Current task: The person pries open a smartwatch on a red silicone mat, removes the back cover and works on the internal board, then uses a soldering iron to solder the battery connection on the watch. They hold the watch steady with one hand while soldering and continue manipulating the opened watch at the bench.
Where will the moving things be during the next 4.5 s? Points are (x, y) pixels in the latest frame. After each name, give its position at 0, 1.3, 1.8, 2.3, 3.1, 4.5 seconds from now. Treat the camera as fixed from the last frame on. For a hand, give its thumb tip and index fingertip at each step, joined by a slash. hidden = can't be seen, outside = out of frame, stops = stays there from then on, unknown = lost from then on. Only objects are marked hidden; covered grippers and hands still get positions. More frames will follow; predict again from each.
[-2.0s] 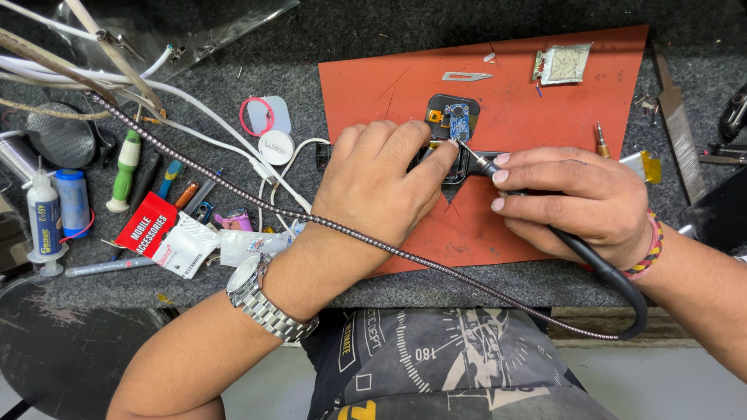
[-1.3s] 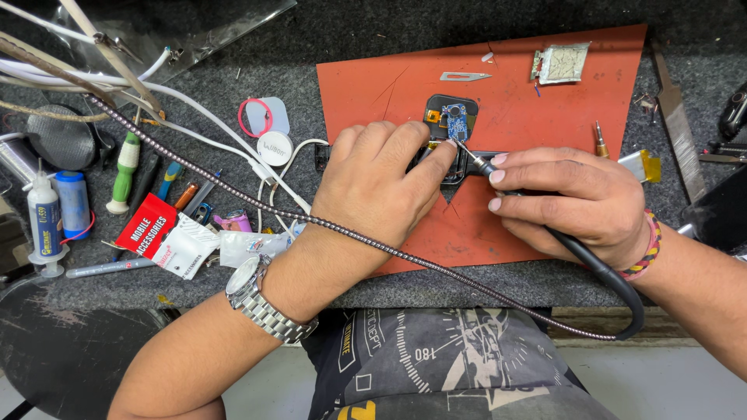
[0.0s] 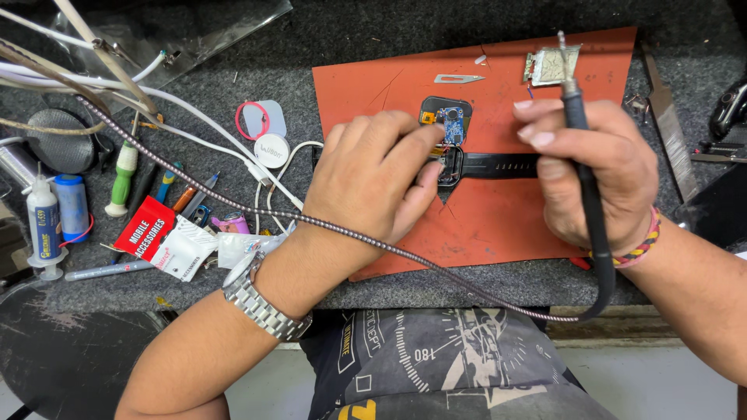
black soldering iron: (585, 169) (534, 179) (527, 177) (541, 159) (520, 159) (519, 153)
left hand: (433, 174)/(439, 129) (445, 192)/(436, 162) (424, 183)/(429, 159) (427, 132)/(421, 113) (439, 149)/(457, 122) (433, 179)/(455, 112)
right hand: (536, 155)/(546, 139) (487, 157)/(519, 164) (473, 158)/(502, 172) (477, 164)/(520, 154) (468, 152)/(500, 144) (472, 151)/(499, 146)

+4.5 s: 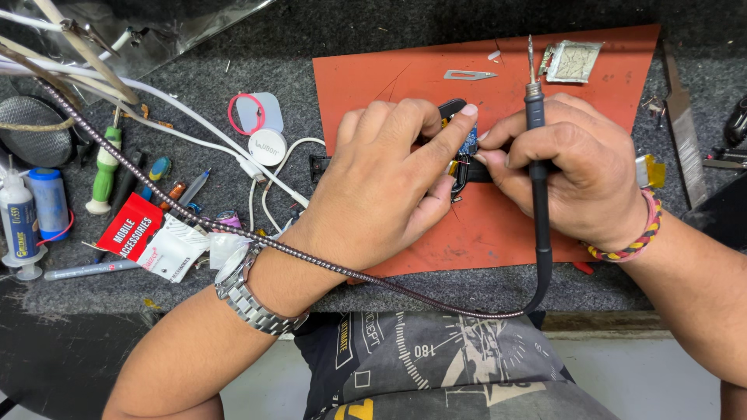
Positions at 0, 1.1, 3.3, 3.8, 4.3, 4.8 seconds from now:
black soldering iron: (538, 161) (541, 162) (646, 193) (688, 190) (672, 181) (654, 177)
opened black smartwatch: (452, 167) (452, 168) (462, 200) (462, 200) (467, 194) (476, 191)
left hand: (442, 185)/(471, 115) (447, 194)/(445, 162) unknown
right hand: (485, 156)/(518, 153) (485, 159)/(522, 151) (582, 196)/(587, 137) (623, 194)/(630, 128) (605, 173)/(620, 117) (581, 166)/(610, 116)

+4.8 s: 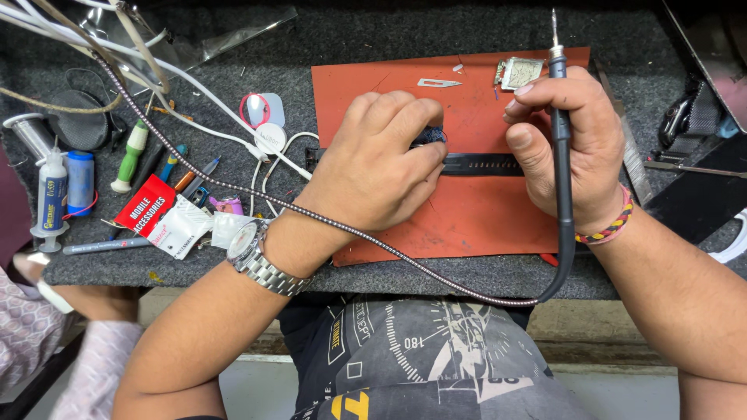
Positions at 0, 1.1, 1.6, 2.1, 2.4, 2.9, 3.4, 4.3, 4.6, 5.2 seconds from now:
black soldering iron: (561, 140) (558, 143) (543, 143) (484, 161) (491, 162) (490, 164) (486, 165) (462, 172) (465, 168) (480, 163)
opened black smartwatch: (432, 159) (430, 161) (420, 161) (419, 159) (420, 162) (420, 164) (423, 164) (412, 160) (414, 162) (422, 160)
left hand: (434, 170)/(435, 150) (436, 172)/(426, 142) (407, 168)/(412, 145) (407, 167)/(412, 155) (407, 171)/(421, 145) (410, 165)/(419, 148) (413, 174)/(424, 145) (396, 164)/(409, 138) (403, 168)/(417, 140) (412, 173)/(419, 142)
right hand: (507, 133)/(528, 96) (506, 131)/(525, 94) (492, 127)/(509, 106) (442, 144)/(466, 137) (446, 139)/(473, 132) (446, 138)/(472, 134) (447, 141)/(471, 137) (436, 157)/(455, 154) (434, 156)/(459, 147) (442, 147)/(475, 137)

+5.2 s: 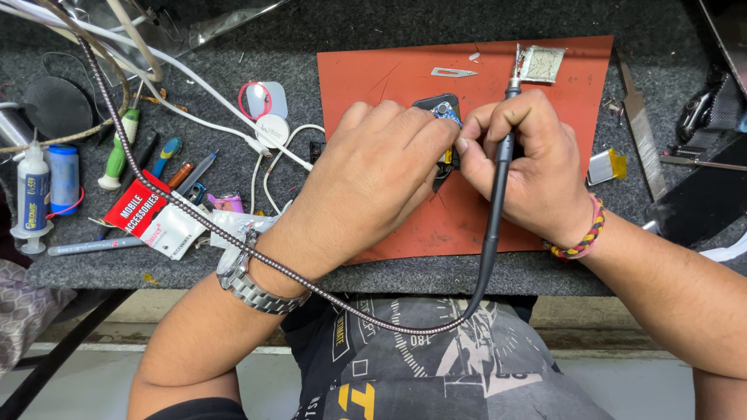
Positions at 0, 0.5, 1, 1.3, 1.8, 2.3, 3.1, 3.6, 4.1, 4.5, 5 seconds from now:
black soldering iron: (503, 161) (503, 163) (502, 161) (512, 153) (505, 153) (545, 162) (561, 206) (531, 198) (527, 193) stops
left hand: (433, 171)/(444, 139) (444, 173)/(449, 140) (435, 169)/(443, 142) (436, 173)/(446, 145) (435, 167)/(445, 136) (429, 160)/(438, 132) (427, 156)/(434, 127) (430, 153)/(436, 125) (431, 150)/(437, 121) stops
right hand: (462, 143)/(500, 133) (463, 145)/(502, 134) (462, 151)/(497, 140) (469, 141)/(506, 129) (462, 142)/(500, 128) (499, 152)/(529, 138) (527, 194)/(501, 151) (494, 189)/(503, 177) (488, 187)/(488, 180) stops

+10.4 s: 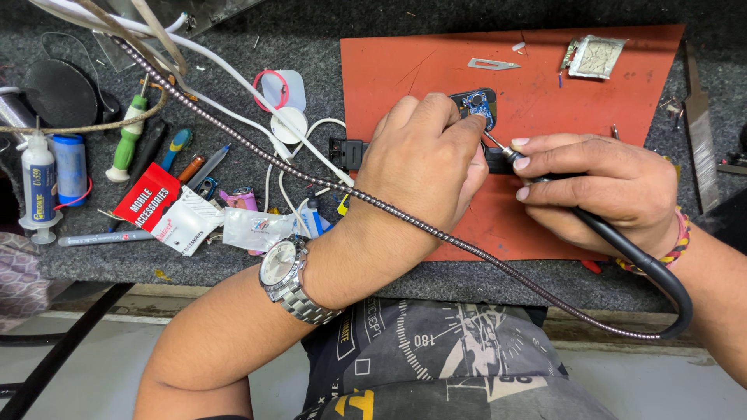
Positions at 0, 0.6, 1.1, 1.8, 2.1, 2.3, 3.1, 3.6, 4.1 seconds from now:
black soldering iron: (574, 209) (577, 209) (574, 208) (577, 209) (585, 204) (591, 203) (599, 192) (599, 187) (618, 161)
left hand: (476, 158)/(481, 123) (476, 158)/(481, 121) (476, 158)/(482, 122) (476, 157)/(481, 122) (477, 159)/(483, 120) (475, 157)/(484, 118) (467, 172)/(483, 110) (471, 172)/(486, 107) (457, 198)/(488, 103)
right hand: (527, 195)/(528, 190) (528, 197)/(531, 190) (526, 195)/(529, 191) (529, 198)/(533, 192) (533, 196)/(540, 187) (537, 191)/(545, 182) (551, 169)/(561, 170) (553, 168)/(565, 164) (574, 134)/(594, 120)

